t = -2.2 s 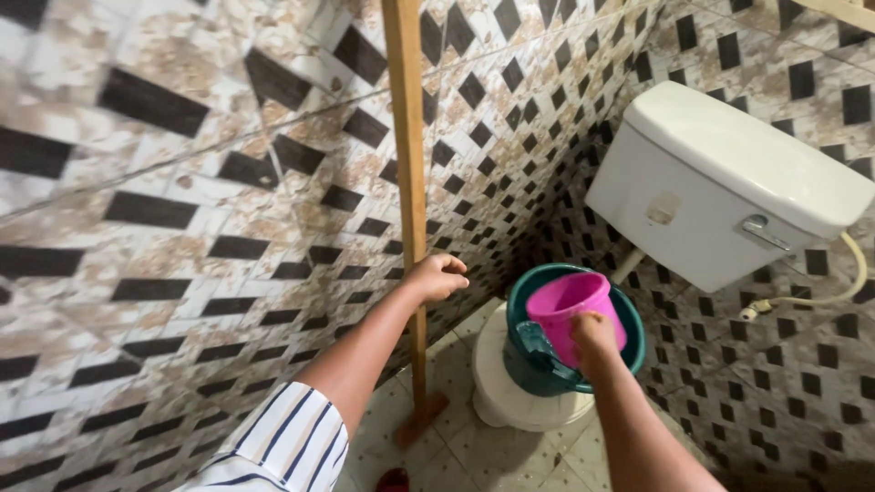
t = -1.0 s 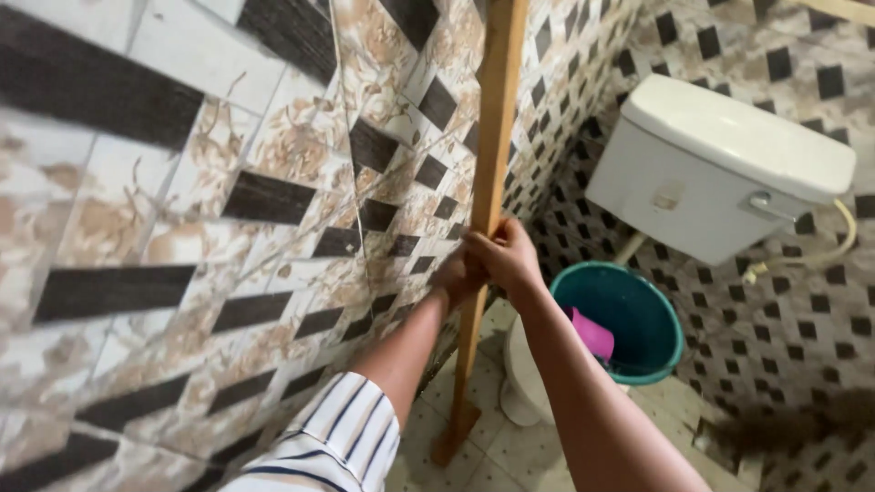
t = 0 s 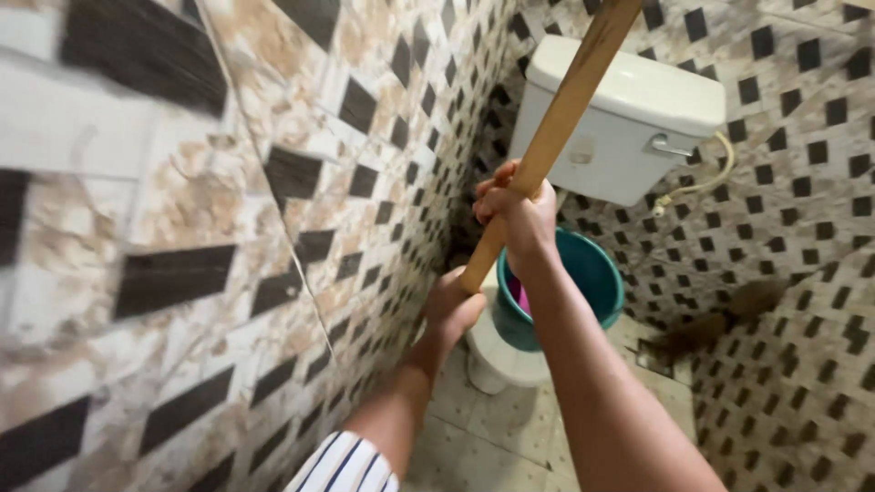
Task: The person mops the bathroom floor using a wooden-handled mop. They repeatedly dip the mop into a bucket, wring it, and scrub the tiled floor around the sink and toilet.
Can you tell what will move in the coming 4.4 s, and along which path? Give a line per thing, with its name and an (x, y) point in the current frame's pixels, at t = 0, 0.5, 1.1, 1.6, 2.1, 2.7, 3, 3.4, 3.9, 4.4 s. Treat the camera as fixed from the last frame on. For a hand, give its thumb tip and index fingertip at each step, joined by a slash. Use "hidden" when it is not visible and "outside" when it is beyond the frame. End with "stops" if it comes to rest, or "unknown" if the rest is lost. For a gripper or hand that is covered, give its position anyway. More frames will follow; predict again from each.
wooden-handled scrubbing mop: (492, 243) (536, 191) (554, 175) (564, 175) (573, 190) (569, 226) (591, 259) (634, 302) (686, 370) (705, 450)
left hand: (482, 294)/(481, 282) (522, 219)/(521, 214) (542, 213)/(545, 202) (546, 210)/(552, 200) (553, 225)/(558, 219) (547, 262)/(548, 255) (560, 295)/(559, 285) (606, 340)/(609, 330) (636, 392)/(648, 374) (650, 467)/(656, 440)
right hand: (489, 189)/(500, 171) (541, 119)/(550, 140) (575, 95)/(576, 109) (593, 96)/(594, 106) (608, 110)/(605, 121) (601, 149)/(600, 164) (631, 186)/(629, 197) (663, 230)/(665, 243) (760, 319)/(759, 328) (791, 417)/(795, 429)

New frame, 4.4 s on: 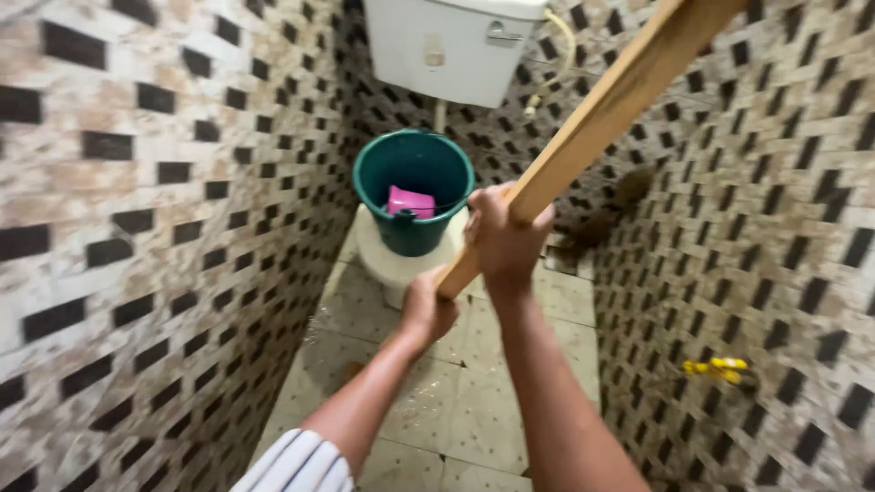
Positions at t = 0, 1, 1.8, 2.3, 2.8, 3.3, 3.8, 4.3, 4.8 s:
wooden-handled scrubbing mop: (469, 261) (597, 258) (596, 136) (579, 106) (634, 57) (627, 44) (651, 50) (654, 50) (654, 58)
left hand: (447, 295)/(454, 273) (542, 329)/(548, 297) (576, 178)/(592, 160) (558, 142)/(567, 129) (615, 98)/(616, 83) (589, 102)/(584, 96) (613, 100)/(618, 95) (621, 98)/(628, 90) (611, 99)/(616, 91)
right hand: (481, 197)/(483, 204) (647, 155)/(664, 161) (638, 56)/(640, 73) (604, 54)/(607, 67) outside/(670, 15) outside outside outside outside

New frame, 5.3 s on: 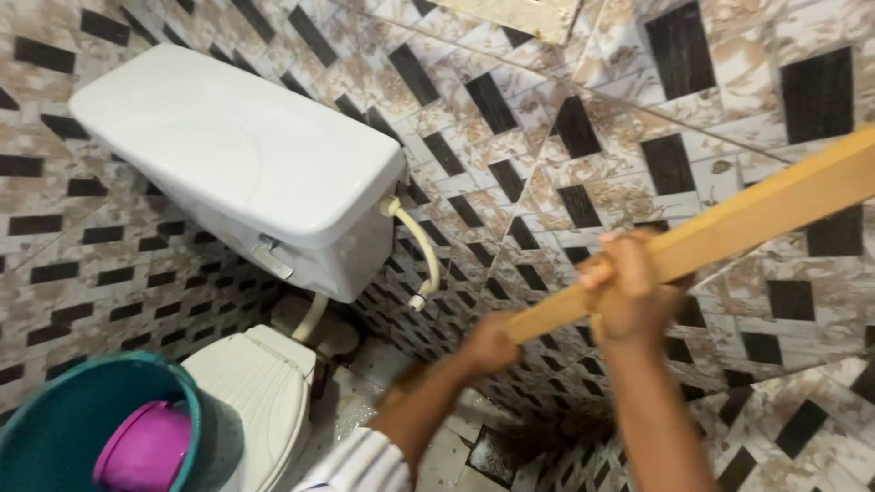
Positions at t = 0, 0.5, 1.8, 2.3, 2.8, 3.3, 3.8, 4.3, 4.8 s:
wooden-handled scrubbing mop: (561, 309) (592, 313) (647, 356) (643, 340) (589, 322) (619, 331) (552, 312) (504, 330) (457, 340)
left hand: (517, 345)/(530, 329) (559, 352)/(567, 336) (602, 392)/(601, 363) (591, 375)/(612, 355) (527, 344)/(547, 331) (564, 357)/(579, 342) (506, 338)/(522, 323) (477, 370)/(485, 352) (426, 369)/(427, 344)
right hand: (609, 238)/(619, 250) (633, 220)/(645, 239) (738, 278)/(752, 295) (711, 262)/(727, 281) (674, 261)/(686, 277) (700, 258)/(719, 265) (612, 245)/(617, 272) (545, 273)/(548, 284) (500, 248)/(501, 269)

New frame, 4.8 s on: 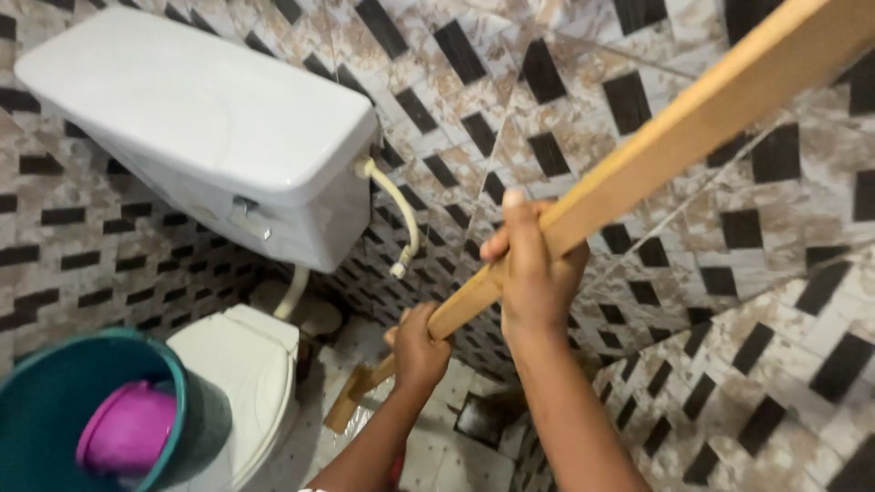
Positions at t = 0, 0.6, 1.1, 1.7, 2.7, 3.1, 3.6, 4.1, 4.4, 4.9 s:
wooden-handled scrubbing mop: (473, 297) (471, 295) (467, 348) (545, 477) outside outside outside outside outside outside
left hand: (442, 334)/(441, 310) (440, 329)/(438, 316) (461, 395)/(467, 373) outside outside outside outside outside outside outside
right hand: (515, 197)/(516, 218) (508, 199)/(520, 227) (493, 269)/(504, 297) (610, 444)/(610, 483) outside outside outside outside outside outside

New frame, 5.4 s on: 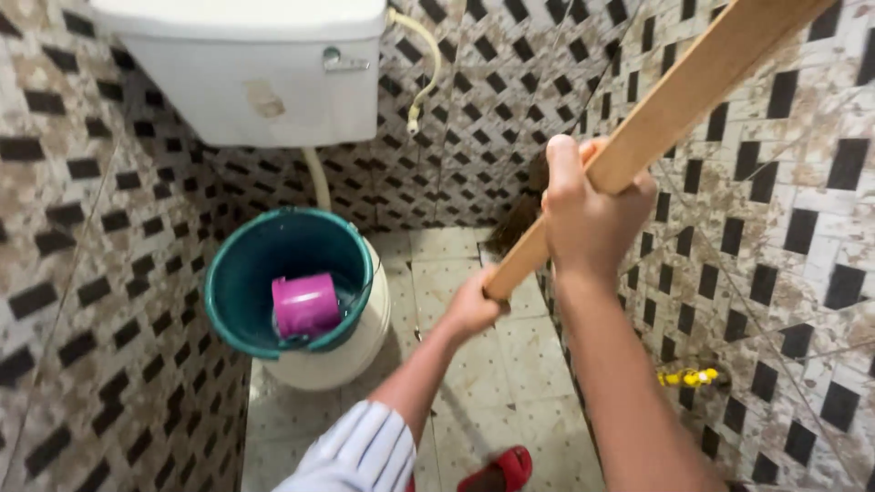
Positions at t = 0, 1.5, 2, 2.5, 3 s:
wooden-handled scrubbing mop: (524, 257) (570, 335) (418, 354) (423, 363) (453, 353)
left hand: (508, 307)/(510, 286) (528, 373)/(531, 369) (403, 395)/(404, 388) (407, 397)/(417, 385) (450, 386)/(458, 375)
right hand: (565, 141)/(565, 165) (626, 252)/(643, 267) (421, 277)/(431, 286) (430, 275)/(437, 300) (436, 284)/(452, 312)

